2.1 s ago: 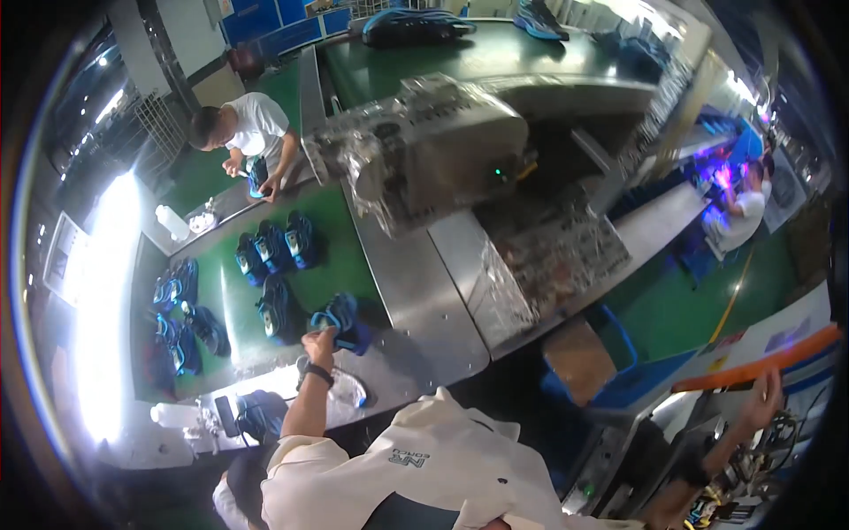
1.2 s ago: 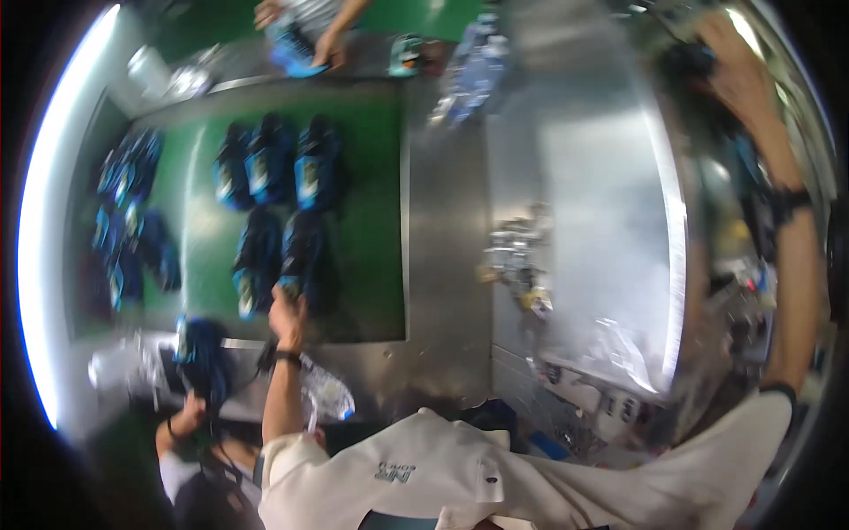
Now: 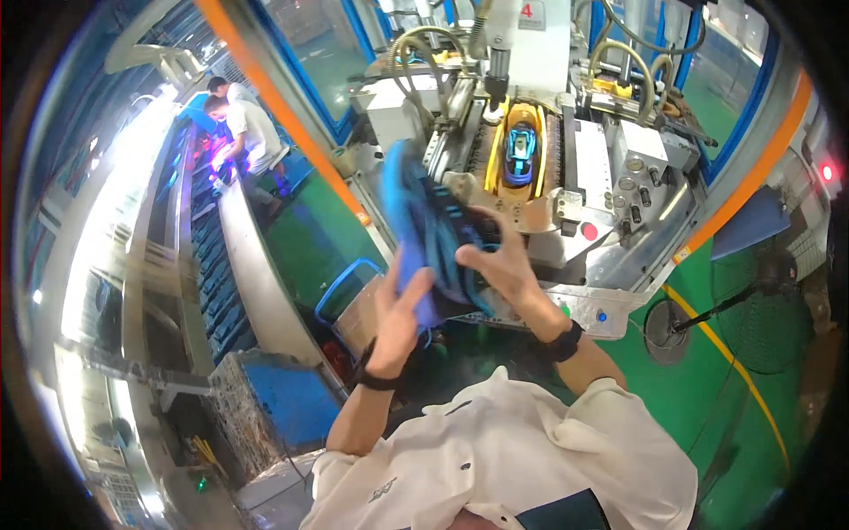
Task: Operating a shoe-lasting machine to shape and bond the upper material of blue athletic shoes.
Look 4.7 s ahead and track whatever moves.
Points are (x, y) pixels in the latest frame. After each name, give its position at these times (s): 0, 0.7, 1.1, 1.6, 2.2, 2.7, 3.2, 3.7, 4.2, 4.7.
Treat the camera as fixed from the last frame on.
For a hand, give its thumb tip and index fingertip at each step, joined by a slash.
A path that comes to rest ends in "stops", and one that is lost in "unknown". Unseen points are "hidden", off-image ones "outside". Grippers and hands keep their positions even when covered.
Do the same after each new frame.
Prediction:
blue and black athletic shoe: (438, 238) (650, 199) (560, 135) (512, 152) (518, 139) (518, 139) (518, 139) hidden hidden hidden
blue and black athletic shoe: (520, 155) (518, 136) (489, 152) (342, 244) (367, 282) (366, 291) (367, 359) (391, 510) outside outside
blue and black athletic shoe: hidden hidden hidden hidden hidden hidden hidden (118, 420) (118, 420) (129, 478)
left hand: (421, 272)/(419, 245) (516, 155)/(508, 154) (463, 180)/(465, 186) (319, 294)/(322, 295) (333, 325)/(337, 323) (341, 331)/(348, 329) (368, 400)/(370, 395) (399, 516)/(406, 514) outside outside
right hand: (463, 248)/(473, 212) (659, 203)/(677, 190) (559, 117)/(575, 111) (509, 149)/(522, 130) (453, 294)/(452, 283) (596, 131)/(602, 123) (621, 156)/(620, 146) (347, 116)/(341, 108) (140, 498)/(125, 490) (152, 517)/(142, 506)

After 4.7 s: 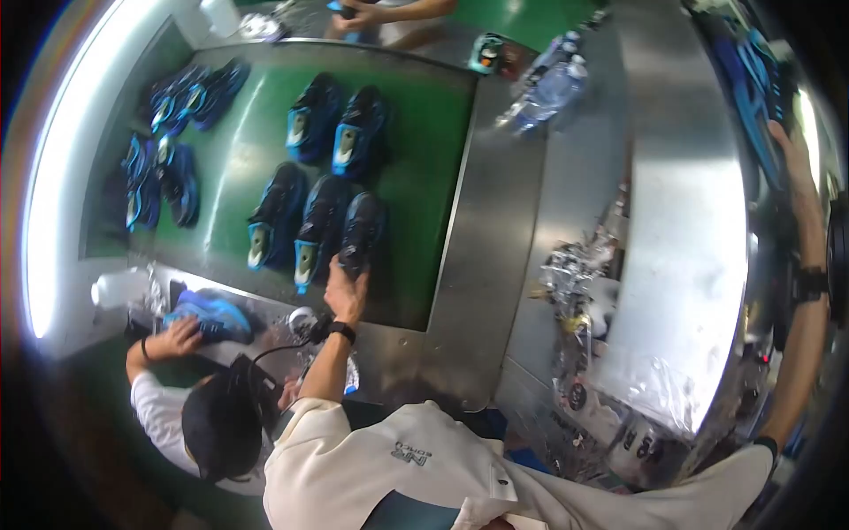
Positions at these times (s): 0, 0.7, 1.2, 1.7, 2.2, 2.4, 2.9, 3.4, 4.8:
blue and black athletic shoe: (361, 236) (348, 249) stops
blue and black athletic shoe: (753, 99) (810, 237) (596, 518) outside outside outside outside outside hidden
blue and black athletic shoe: hidden hidden outside outside outside outside outside (564, 526) (457, 407)
left hand: (357, 274)/(329, 260) (444, 335)/(439, 314) outside outside outside outside outside (571, 522)/(570, 516) (433, 393)/(429, 390)

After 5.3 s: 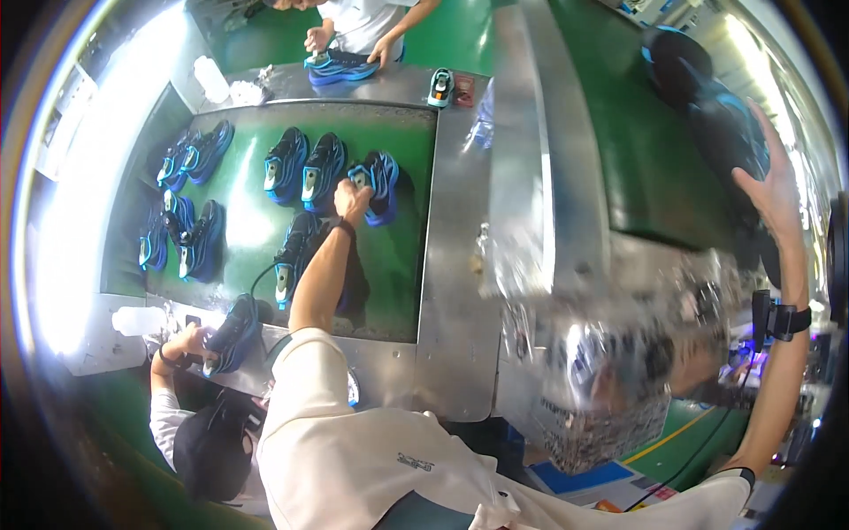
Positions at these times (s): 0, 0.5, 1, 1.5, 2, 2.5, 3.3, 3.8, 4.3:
blue and black athletic shoe: (730, 139) (749, 144) (697, 514) outside (489, 528) outside outside outside outside
left hand: (365, 192)/(356, 193) (437, 332)/(444, 318) (653, 512)/(672, 466) outside (496, 527)/(503, 523) outside outside outside outside
right hand: (749, 168)/(754, 106) (752, 143)/(782, 117) unknown

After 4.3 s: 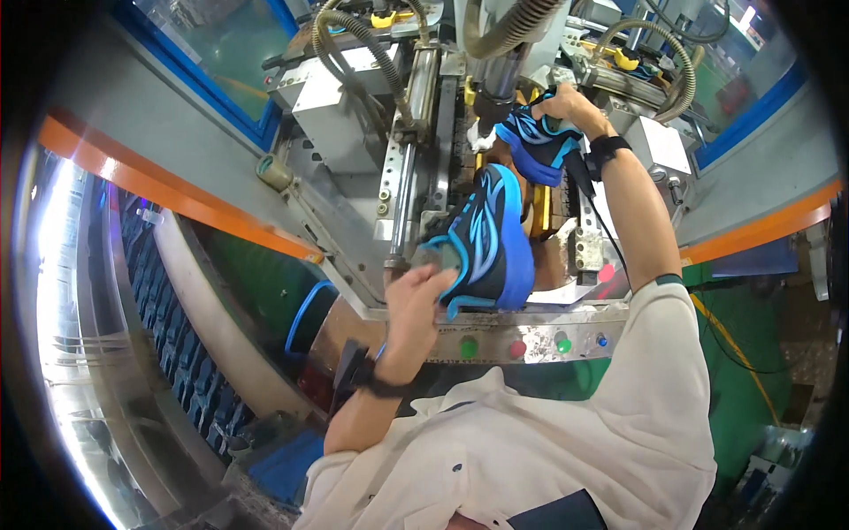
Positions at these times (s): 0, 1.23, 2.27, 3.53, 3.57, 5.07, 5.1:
blue and black athletic shoe: (540, 139) (507, 160) hidden hidden hidden hidden hidden
blue and black athletic shoe: (480, 245) (391, 428) outside outside outside hidden hidden
blue and black athletic shoe: hidden hidden hidden outside outside (674, 184) (670, 175)
left hand: (446, 271)/(446, 266) (388, 480)/(378, 471) outside outside outside (541, 176)/(535, 177) (541, 181)/(537, 183)
right hand: (537, 115)/(557, 101) (436, 341)/(431, 322) outside unknown

